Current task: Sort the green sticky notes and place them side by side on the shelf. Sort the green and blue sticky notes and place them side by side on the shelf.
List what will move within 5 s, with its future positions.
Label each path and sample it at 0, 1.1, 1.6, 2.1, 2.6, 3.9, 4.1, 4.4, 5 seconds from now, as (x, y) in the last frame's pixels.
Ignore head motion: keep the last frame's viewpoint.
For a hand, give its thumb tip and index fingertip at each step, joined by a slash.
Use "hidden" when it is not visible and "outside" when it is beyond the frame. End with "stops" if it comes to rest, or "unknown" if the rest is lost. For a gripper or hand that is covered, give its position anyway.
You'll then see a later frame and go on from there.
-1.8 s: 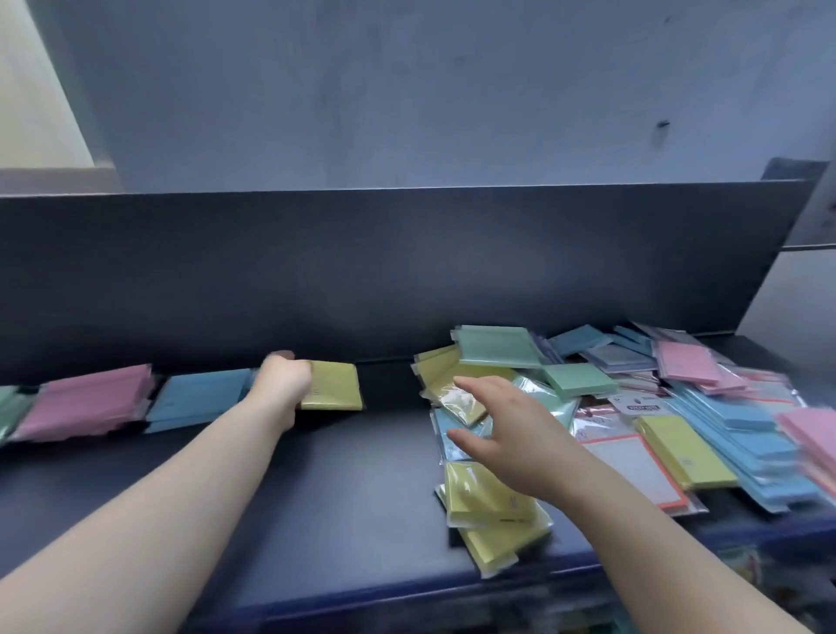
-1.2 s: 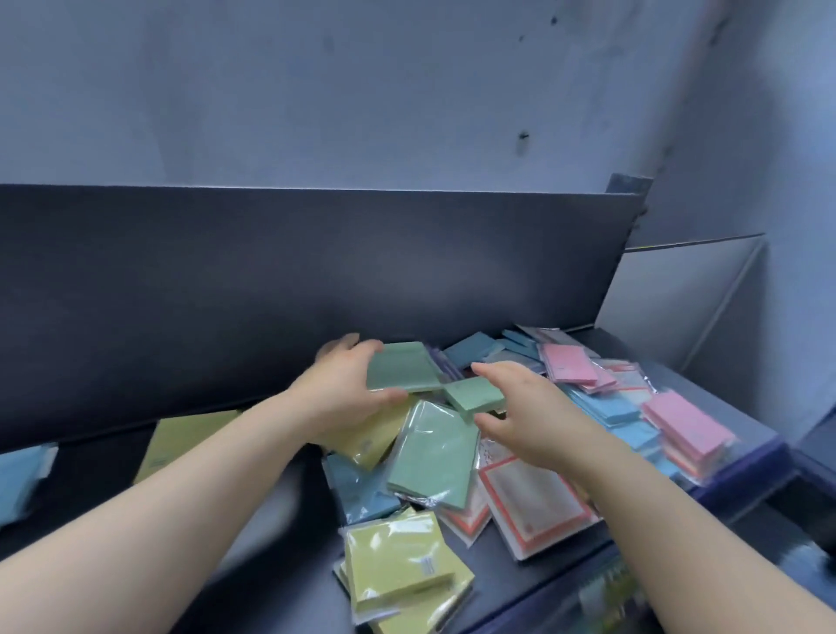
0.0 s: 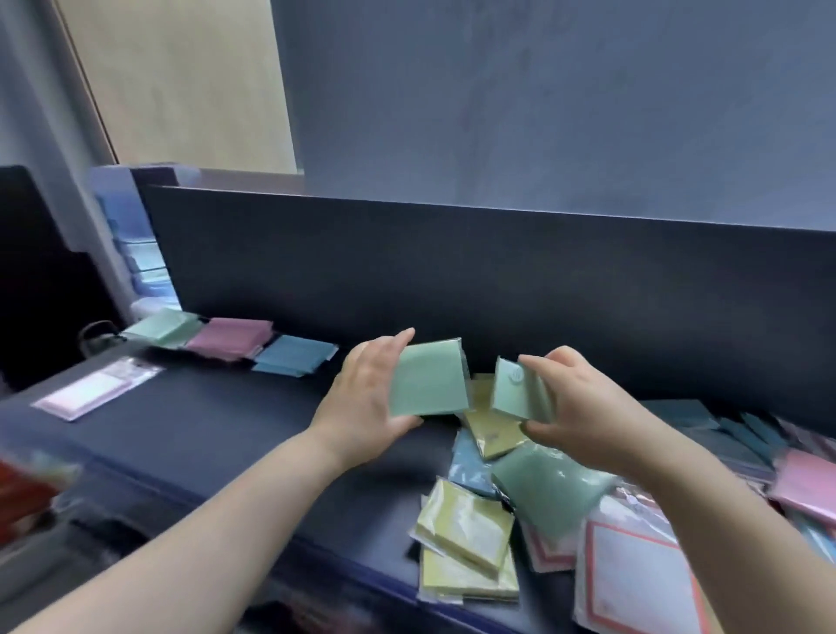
green sticky note pack: (428, 378) (162, 309) (165, 330) stops
small green sticky note pack: (520, 391) (181, 310) stops
large green sticky note pack: (551, 488) (551, 488) (551, 488) (551, 488) (551, 488) (556, 455) (516, 414) (417, 391) (246, 341)
small blue sticky note pack: (679, 414) (679, 414) (679, 414) (679, 414) (679, 414) (676, 391) (656, 352) (515, 369) (302, 341)
left hand: (422, 413)/(407, 323) (153, 329)/(151, 281) (160, 343)/(159, 288) (223, 334)/(250, 289) (439, 415)/(466, 368) (562, 429)/(540, 372) (501, 393)/(514, 386) (399, 370)/(412, 368) (225, 335)/(236, 323)
right hand: (515, 418)/(512, 344) (166, 326)/(192, 282) (163, 325)/(177, 304) (257, 313)/(271, 298) (463, 385)/(472, 364) (712, 384)/(688, 366) (688, 363)/(659, 344) (542, 355)/(518, 351) (313, 335)/(297, 329)

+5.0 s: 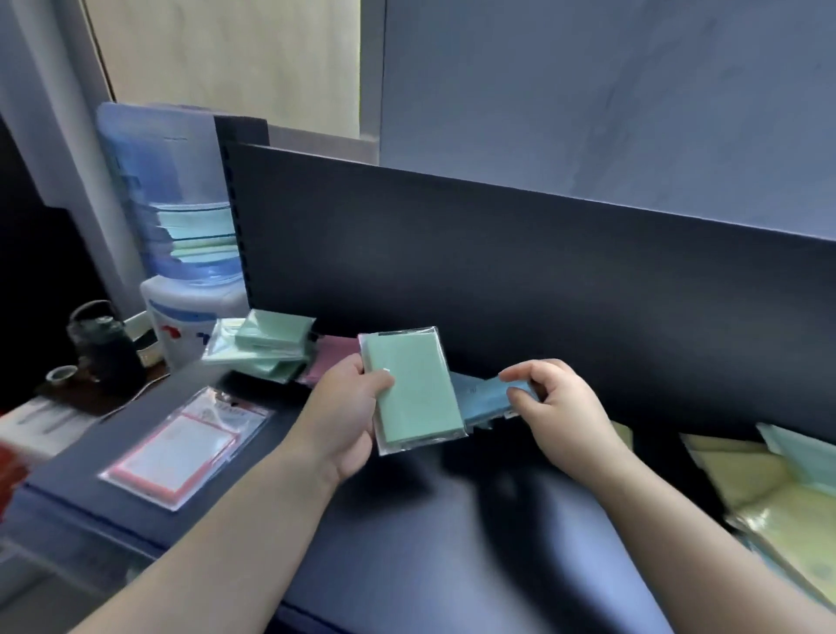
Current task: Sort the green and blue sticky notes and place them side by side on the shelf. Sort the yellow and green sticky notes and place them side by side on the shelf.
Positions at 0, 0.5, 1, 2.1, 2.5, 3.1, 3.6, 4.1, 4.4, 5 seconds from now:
large green sticky note pack: (413, 388) (279, 322) (281, 335) (270, 334) (266, 333) (266, 333) (266, 333) (266, 333) hidden hidden
small blue sticky note pack: (500, 395) (439, 386) (439, 387) (451, 393) stops
green sticky note pack with header card: (803, 455) (803, 455) (803, 455) (803, 455) (796, 456) (720, 426) (467, 363) (293, 315) (271, 328) (269, 325)
yellow sticky note pack: (797, 529) (797, 529) (797, 529) (797, 529) (814, 533) (719, 492) (410, 404) (143, 338) (92, 343) (420, 384)
left hand: (390, 380)/(406, 363) (258, 298)/(251, 259) (267, 312)/(267, 272) outside/(764, 479) outside/(729, 481) (666, 460)/(661, 450) (381, 352)/(386, 377) (110, 304)/(118, 314) (53, 313)/(65, 320) (402, 344)/(409, 348)
right hand: (513, 387)/(498, 379) (440, 393)/(437, 379) (423, 408)/(424, 388) outside outside/(833, 452) outside/(804, 434) (527, 402)/(507, 367) (320, 354)/(301, 312) (278, 354)/(257, 318) (516, 397)/(494, 347)

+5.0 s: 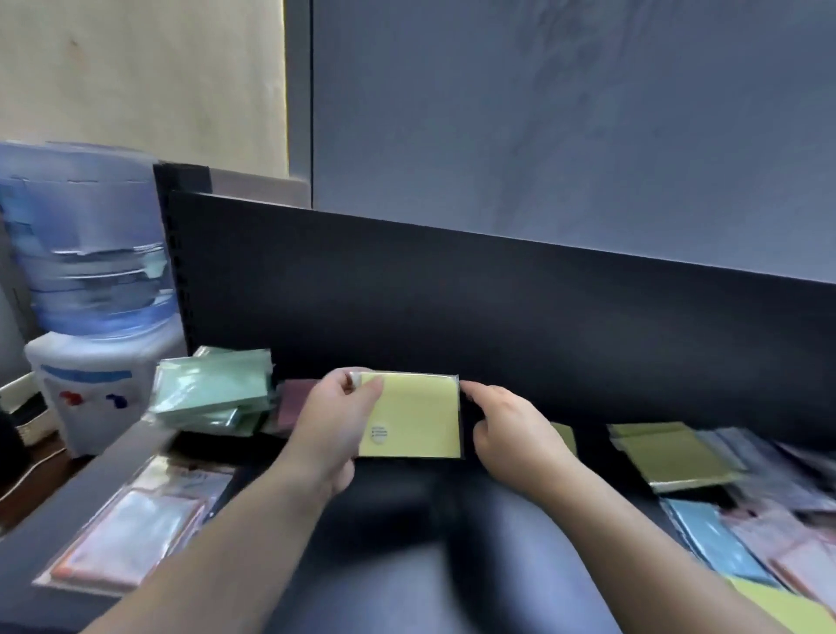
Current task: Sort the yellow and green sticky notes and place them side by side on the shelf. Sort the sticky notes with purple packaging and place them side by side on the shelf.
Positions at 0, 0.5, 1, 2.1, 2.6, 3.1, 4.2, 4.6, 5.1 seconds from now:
yellow sticky note pack: (406, 414) (580, 430) (615, 453) (615, 453) (615, 453) hidden hidden hidden hidden
yellow sticky note pack: (673, 456) (673, 456) (676, 454) (561, 405) (553, 424) hidden hidden hidden hidden
yellow sticky note pack: hidden hidden hidden (625, 453) (649, 397) (569, 440) (558, 432) hidden hidden
yellow sticky note pack: hidden hidden hidden (667, 443) (667, 443) (667, 443) (603, 410) (551, 430) (543, 432)
left hand: (377, 379)/(383, 382) (532, 393)/(527, 396) (693, 495)/(640, 432) (574, 429)/(529, 379) (560, 451)/(525, 397) (584, 500)/(540, 389) (551, 460)/(516, 393) (557, 452)/(524, 406) (728, 484)/(702, 440)
right hand: (484, 414)/(457, 372) (672, 454)/(647, 409) (712, 492)/(688, 443) (680, 470)/(661, 454) (688, 413)/(672, 409) (602, 455)/(573, 424) (643, 425)/(617, 399) (606, 450)/(577, 423) (780, 482)/(793, 474)

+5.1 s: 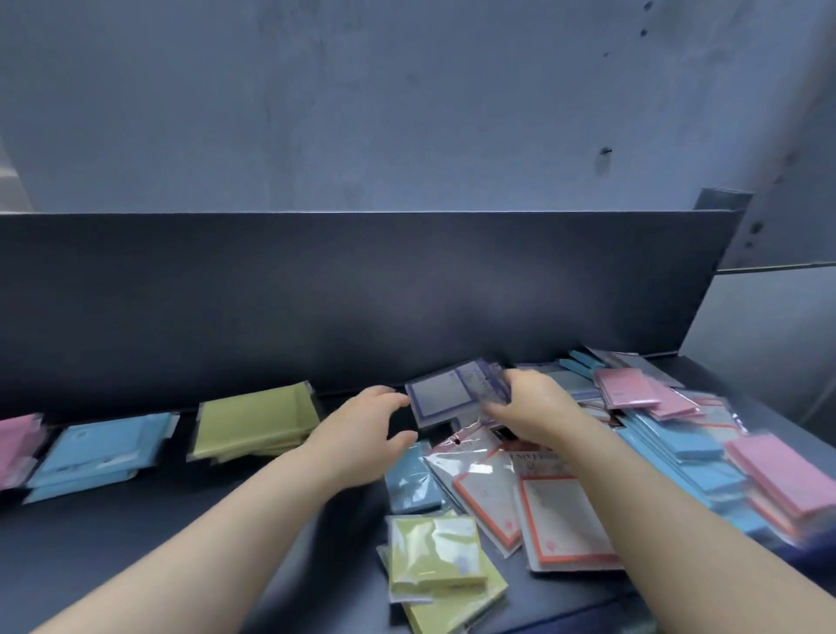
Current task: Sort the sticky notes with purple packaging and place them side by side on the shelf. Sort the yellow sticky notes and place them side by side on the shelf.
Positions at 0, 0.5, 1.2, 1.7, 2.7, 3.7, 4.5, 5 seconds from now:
purple-packaged sticky notes: (447, 393) (467, 389) (416, 349) (262, 413) outside outside stops
bunch of purple-packaged sticky notes: (491, 382) (509, 380) (499, 374) (369, 394) outside stops
small yellow sticky note pack: (435, 553) (435, 553) (435, 553) (435, 553) (435, 553) (435, 553) (433, 544) (396, 529)
yellow sticky note pack with header card: (636, 486) (636, 486) (636, 486) (636, 486) (636, 486) (636, 486) (596, 477) (537, 467)
left hand: (417, 424)/(410, 386) (462, 423)/(428, 399) (441, 374)/(376, 351) (300, 429)/(233, 414) outside (136, 571)/(141, 475) (464, 567)/(412, 509) (427, 551)/(378, 485)
right hand: (481, 405)/(501, 394) (497, 393)/(508, 366) (523, 371)/(525, 365) (408, 388)/(413, 369) outside (216, 560)/(239, 493) (601, 497)/(591, 454) (540, 497)/(526, 445)

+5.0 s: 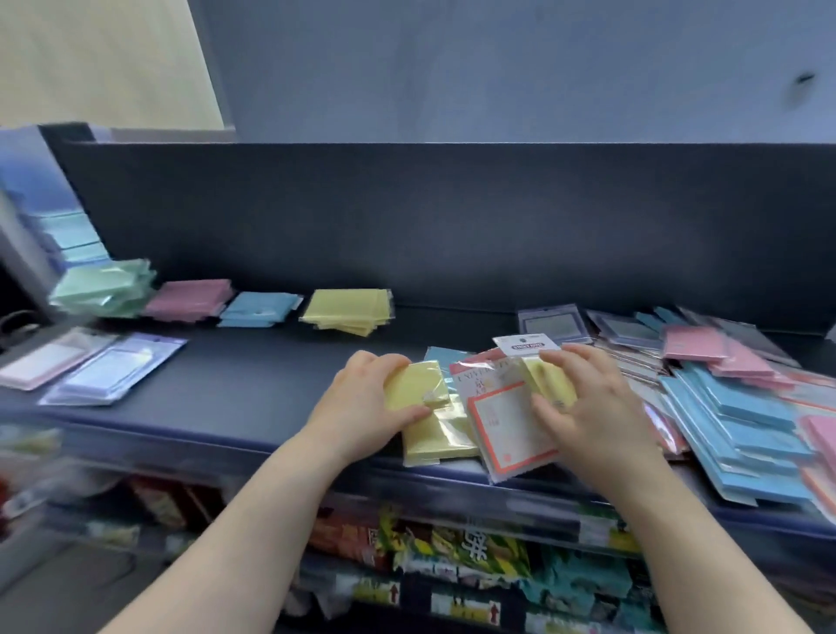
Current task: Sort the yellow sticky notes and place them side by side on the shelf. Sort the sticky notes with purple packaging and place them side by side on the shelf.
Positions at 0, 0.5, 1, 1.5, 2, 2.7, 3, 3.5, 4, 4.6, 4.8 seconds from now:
small yellow sticky note pack: (415, 387) (338, 299) (345, 298) hidden hidden hidden hidden hidden hidden hidden hidden
yellow sticky note pack with header card: (549, 376) (449, 299) (365, 268) (344, 293) stops
purple-packaged sticky notes: (554, 325) (554, 325) (554, 325) (554, 325) (554, 325) (560, 327) (558, 322) (467, 283) (261, 333) (118, 351) (126, 364)
purple-packaged sticky notes: (624, 329) (624, 329) (624, 329) (624, 329) (620, 329) (615, 328) (613, 326) (552, 257) (315, 281) (153, 323) (117, 324)
left hand: (431, 404)/(410, 355) (346, 314)/(335, 278) (346, 313)/(334, 258) (331, 308)/(322, 241) (445, 326)/(455, 279) (568, 323)/(532, 312) (562, 329)/(519, 302) (446, 288)/(450, 280) (238, 338)/(242, 323) (87, 345)/(83, 324) (90, 359)/(88, 334)
right hand: (536, 392)/(538, 352) (445, 314)/(442, 284) (357, 275)/(359, 251) (341, 287)/(354, 270) (499, 302)/(507, 283) (621, 340)/(631, 318) (623, 335)/(630, 341) (583, 271)/(570, 266) (320, 289)/(321, 275) (134, 332)/(137, 316) (99, 335)/(98, 319)

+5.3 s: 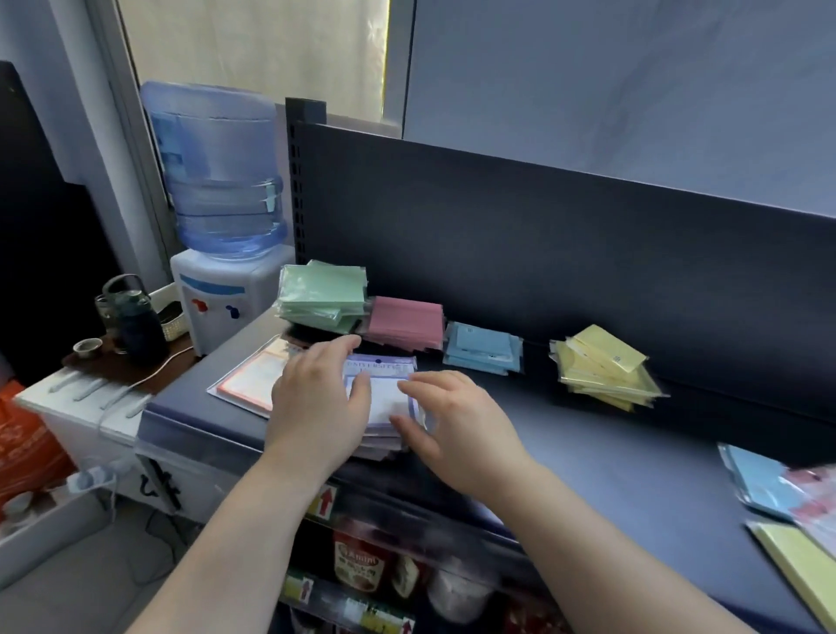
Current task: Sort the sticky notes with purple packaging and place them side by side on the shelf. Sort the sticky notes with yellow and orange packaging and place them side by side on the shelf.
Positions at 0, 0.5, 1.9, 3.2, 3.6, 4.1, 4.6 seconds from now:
square yellow sticky note pack: (799, 565) hidden (703, 461) (612, 346) stops
orange-packaged sticky notes: outside outside outside (530, 421) (379, 362) (272, 387) (344, 390)
left hand: (359, 371)/(354, 337) (670, 457)/(642, 405) (689, 441)/(647, 410) (495, 335)/(483, 308) (367, 371)/(356, 335) (250, 362)/(243, 339) (629, 424)/(606, 374)
right hand: (390, 409)/(398, 382) (698, 466)/(703, 442) outside (553, 416)/(547, 384) (417, 361)/(419, 347) (404, 391)/(403, 369) (651, 450)/(658, 408)

